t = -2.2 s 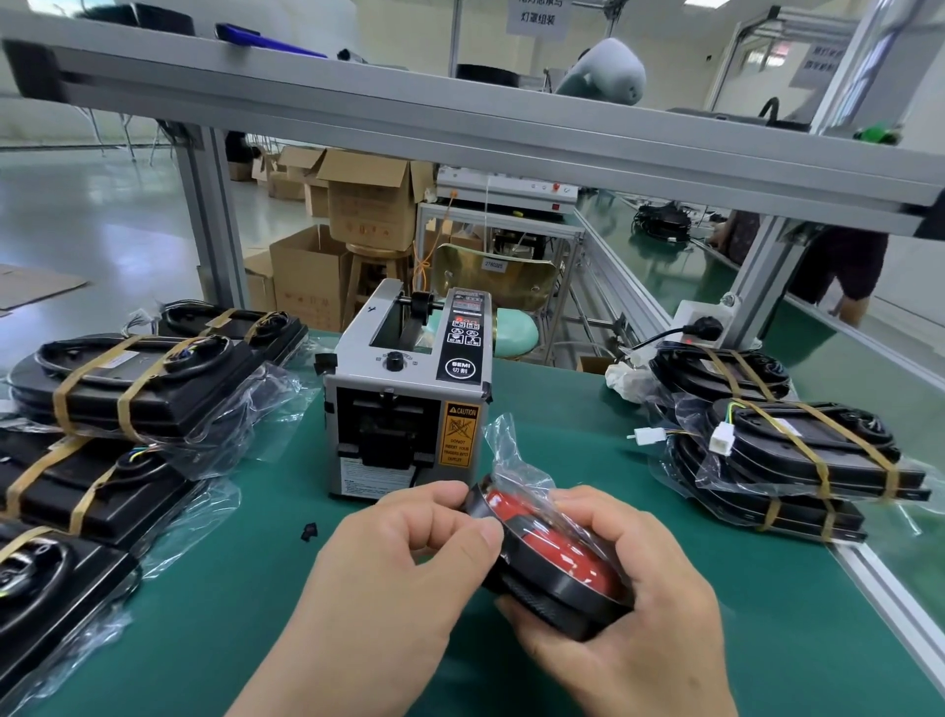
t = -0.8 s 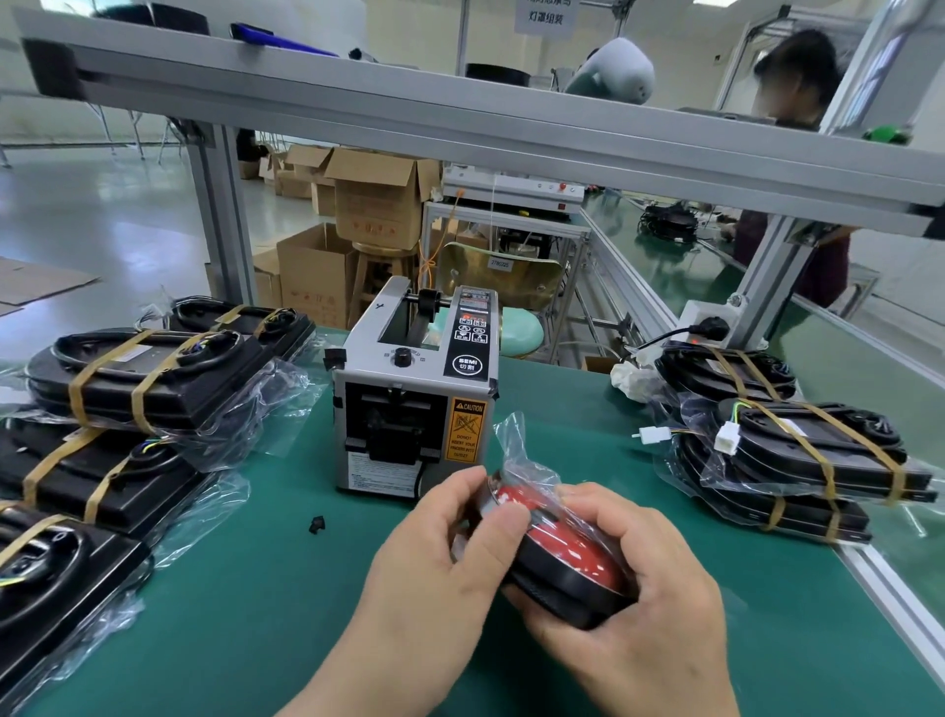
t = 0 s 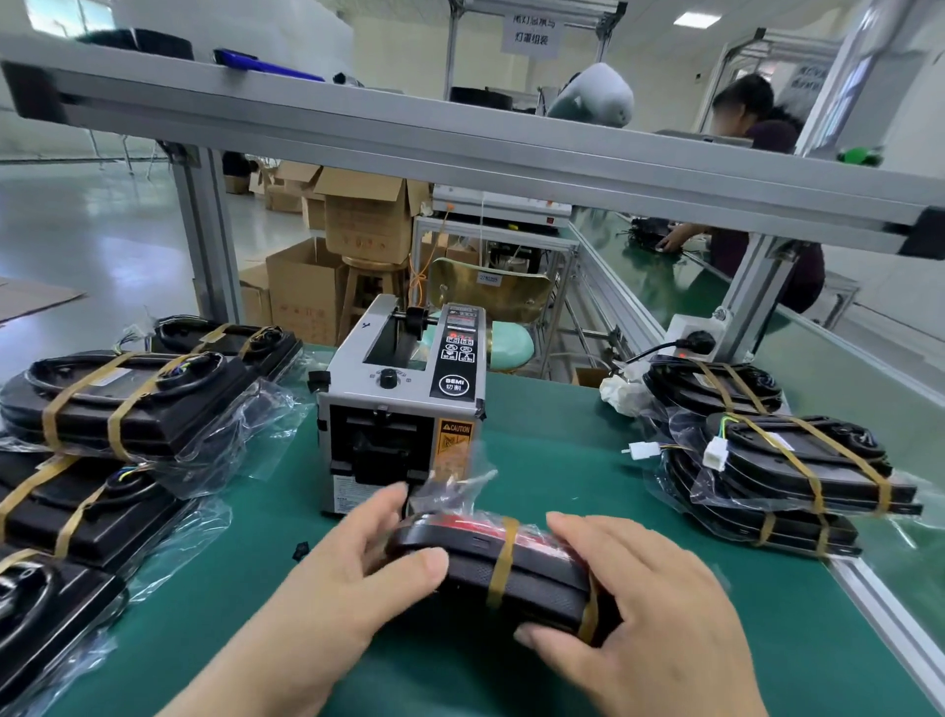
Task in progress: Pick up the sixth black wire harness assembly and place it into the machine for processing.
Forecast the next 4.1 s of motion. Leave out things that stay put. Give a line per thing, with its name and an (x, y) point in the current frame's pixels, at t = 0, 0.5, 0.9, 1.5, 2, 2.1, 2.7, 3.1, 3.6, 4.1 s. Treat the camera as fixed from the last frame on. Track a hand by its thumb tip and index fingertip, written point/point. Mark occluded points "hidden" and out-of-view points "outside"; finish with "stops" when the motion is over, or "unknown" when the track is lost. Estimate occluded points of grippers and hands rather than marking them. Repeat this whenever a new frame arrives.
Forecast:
black banded lamp assembly with red lens and cable: (505, 571) (495, 603) (492, 598) (489, 595) (488, 595) (487, 595) (489, 588) (480, 593) stops
left hand: (452, 563)/(427, 471) (486, 525)/(467, 543) (380, 446)/(380, 461) (376, 428)/(378, 444) (377, 429)/(382, 444) (377, 427)/(379, 440) (394, 499)/(399, 536) (425, 556)/(437, 575) (436, 552)/(455, 572) (439, 547)/(457, 568)
right hand: (520, 666)/(542, 530) (536, 674)/(522, 553) (536, 668)/(525, 559) (528, 666)/(524, 560) (524, 663)/(523, 556) (524, 663)/(523, 557) (525, 653)/(529, 547) (501, 692)/(516, 565) stops

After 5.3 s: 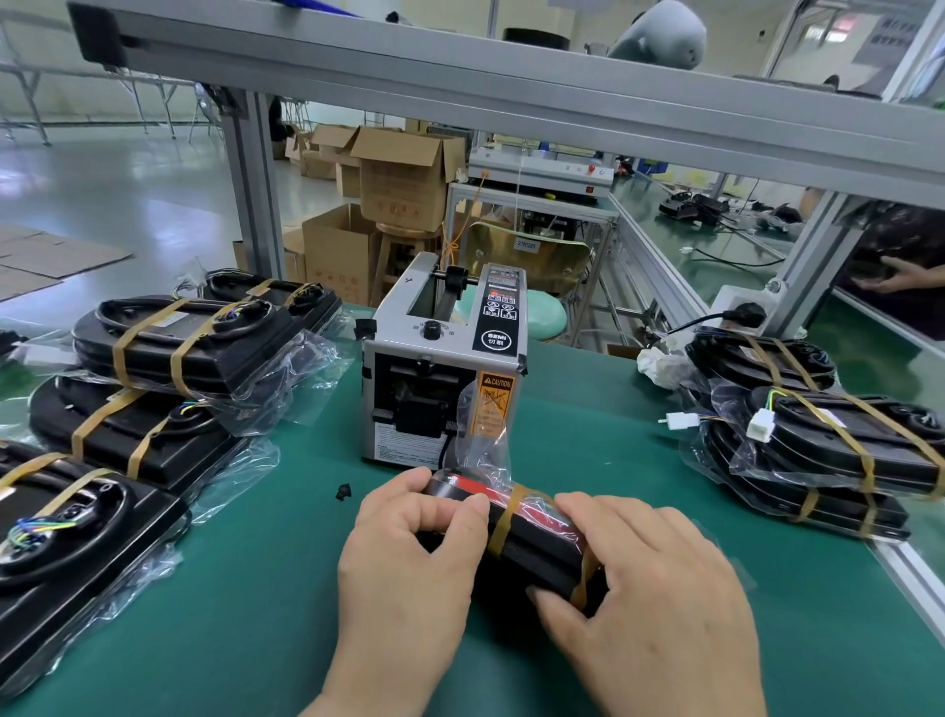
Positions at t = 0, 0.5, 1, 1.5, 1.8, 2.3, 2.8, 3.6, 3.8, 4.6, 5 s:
black banded lamp assembly with red lens and cable: (514, 538) (516, 536) (533, 531) (533, 527) (532, 524) (541, 516) (599, 508) (588, 512) (589, 511) (589, 517) (595, 527)
left hand: (484, 497)/(489, 524) (469, 476)/(441, 446) (486, 486)/(488, 448) (470, 499)/(473, 446) (458, 488)/(465, 445) (456, 453)/(483, 451) (414, 391)/(421, 408) (418, 385)/(419, 399) (417, 377)/(415, 391) (560, 455)/(531, 469) (570, 483)/(595, 501)
right hand: (534, 628)/(556, 519) (536, 625)/(562, 514) (542, 606)/(566, 498) (592, 524)/(578, 488) (644, 512)/(609, 495) (564, 596)/(604, 464) (592, 550)/(647, 445) (580, 556)/(636, 448) (578, 556)/(633, 449) (570, 555)/(619, 459) (559, 550)/(614, 459)

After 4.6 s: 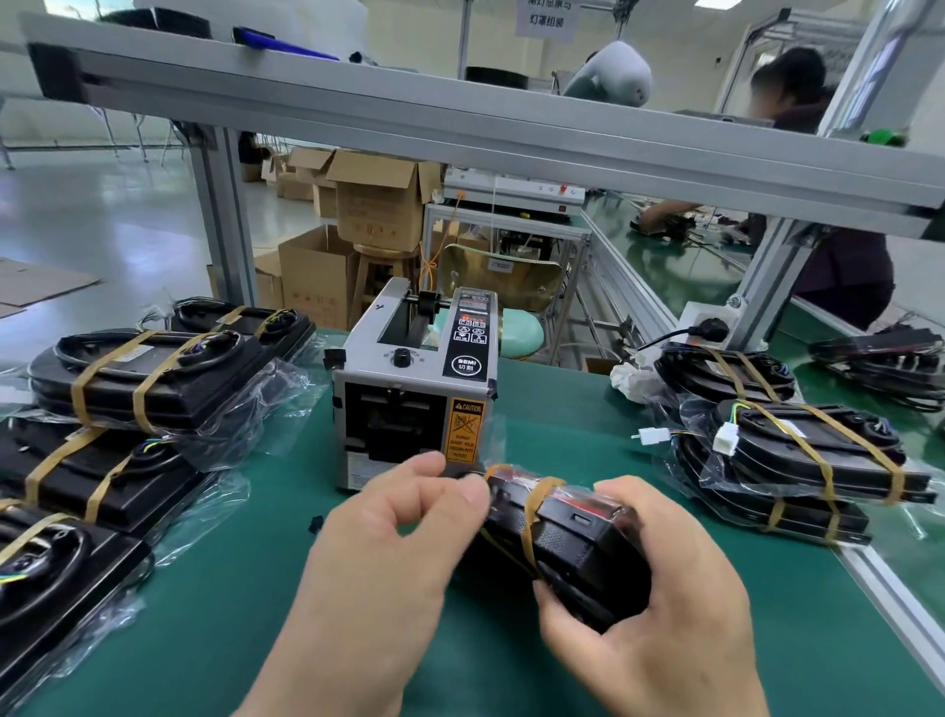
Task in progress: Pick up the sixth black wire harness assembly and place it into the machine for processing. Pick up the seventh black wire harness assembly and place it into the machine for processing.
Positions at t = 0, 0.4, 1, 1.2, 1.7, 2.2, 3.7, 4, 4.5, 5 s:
black banded lamp assembly with red lens and cable: (558, 541) (563, 551) (566, 554) (569, 556) (564, 562) (598, 523) hidden hidden hidden (137, 436)
left hand: (522, 483)/(498, 496) (535, 509)/(562, 525) (553, 510)/(565, 540) (562, 523)/(570, 537) (595, 527)/(539, 522) (452, 505)/(406, 420) unknown
right hand: (542, 579)/(584, 482) (531, 575)/(580, 482) (535, 570)/(579, 484) (531, 574)/(578, 484) (535, 581)/(569, 494) (641, 555)/(681, 450) unknown

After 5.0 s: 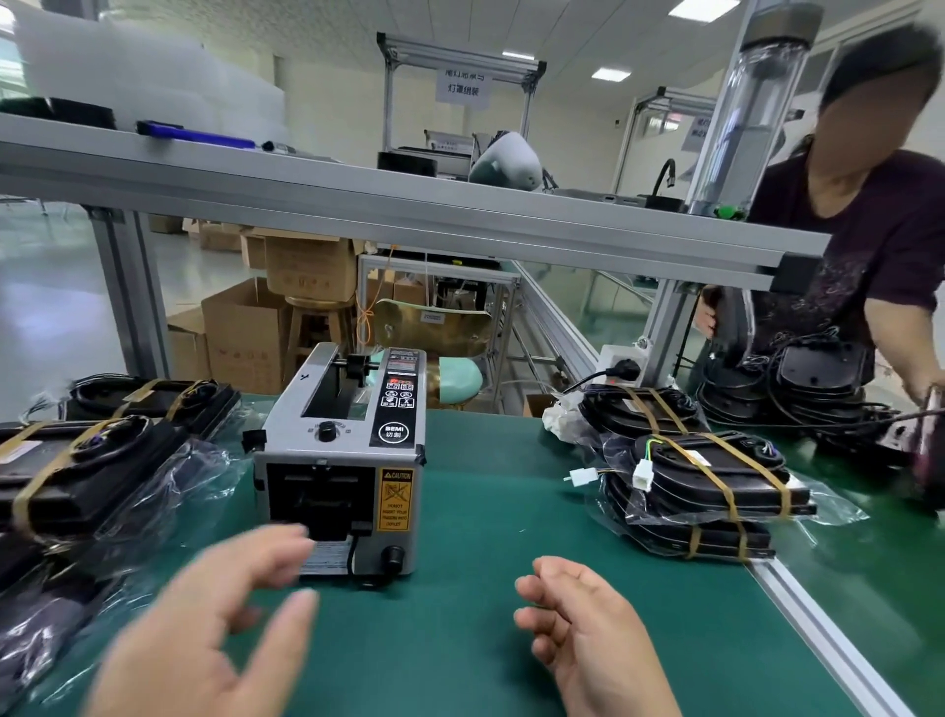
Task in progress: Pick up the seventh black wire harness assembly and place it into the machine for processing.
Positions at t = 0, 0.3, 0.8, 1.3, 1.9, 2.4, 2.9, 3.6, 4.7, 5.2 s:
black banded lamp assembly with white connector: (719, 473) (719, 473) (721, 473) (717, 491) (530, 545) (517, 574) (501, 608) (528, 564) (511, 575) (510, 578)

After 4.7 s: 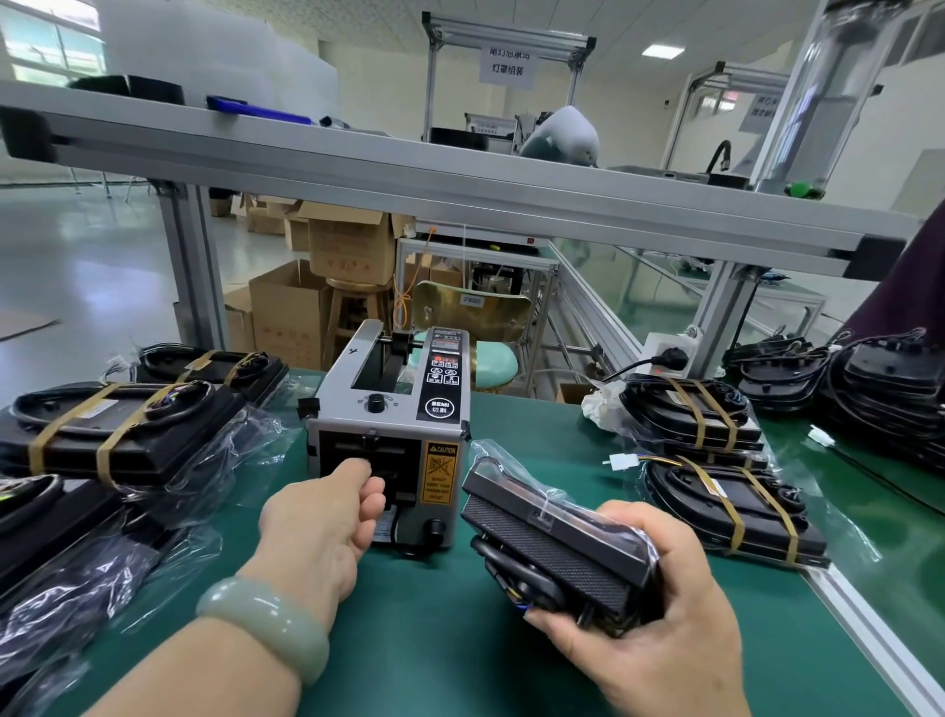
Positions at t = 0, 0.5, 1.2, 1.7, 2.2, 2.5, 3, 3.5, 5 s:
black banded lamp assembly with white connector: (561, 550) (559, 552) (559, 551) (550, 557) (550, 557) (553, 558) (553, 554) (555, 560) (523, 603)
left hand: (363, 458)/(368, 469) (365, 451)/(371, 468) (391, 478)/(390, 495) (493, 503)/(519, 525) (508, 508)/(539, 551) (513, 508)/(549, 549) (531, 504)/(542, 546) (574, 525)/(503, 473) (465, 471)/(474, 516)
right hand: (518, 629)/(579, 505) (520, 635)/(577, 516) (523, 633)/(580, 515) (510, 632)/(566, 523) (510, 631)/(568, 517) (509, 629)/(575, 510) (507, 623)/(572, 511) (510, 639)/(566, 519) (538, 649)/(526, 558)

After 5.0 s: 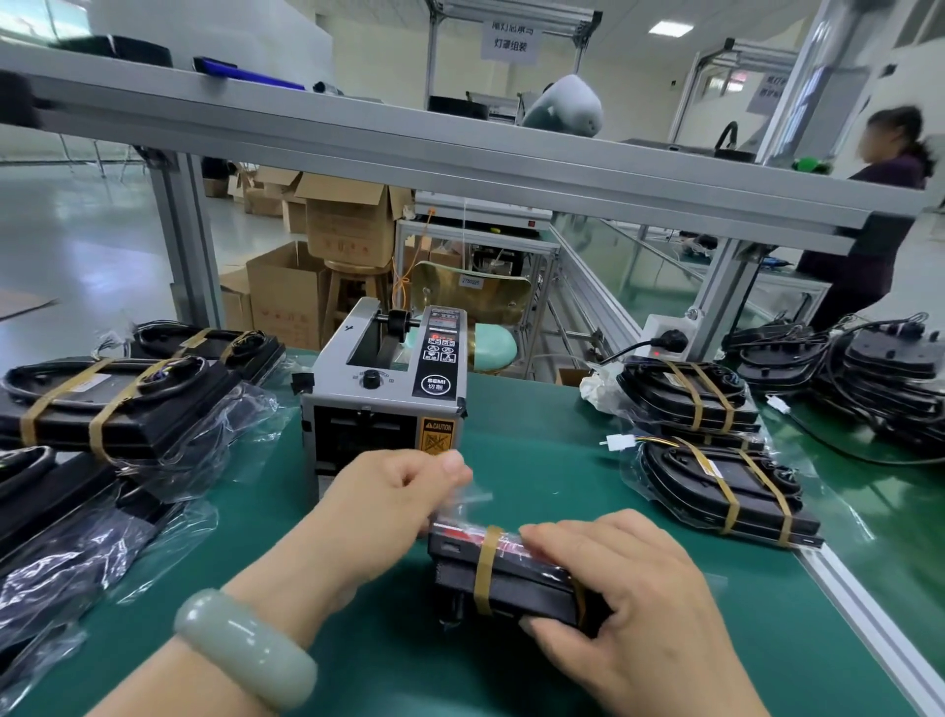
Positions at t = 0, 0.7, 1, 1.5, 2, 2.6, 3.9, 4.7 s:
black banded lamp assembly with white connector: (517, 577) (528, 555) (529, 556) stops
left hand: (460, 447)/(469, 492) (360, 429)/(362, 444) (360, 426)/(360, 442) (359, 431)/(361, 430) (297, 434)/(303, 432) (307, 427)/(317, 433) (359, 418)/(360, 435) (363, 430)/(365, 442)
right hand: (531, 621)/(521, 533) (537, 599)/(534, 517) (537, 598)/(537, 517) (534, 600)/(534, 516) (534, 601)/(534, 515) (534, 601)/(535, 517) (528, 615)/(529, 526) (531, 615)/(527, 525)

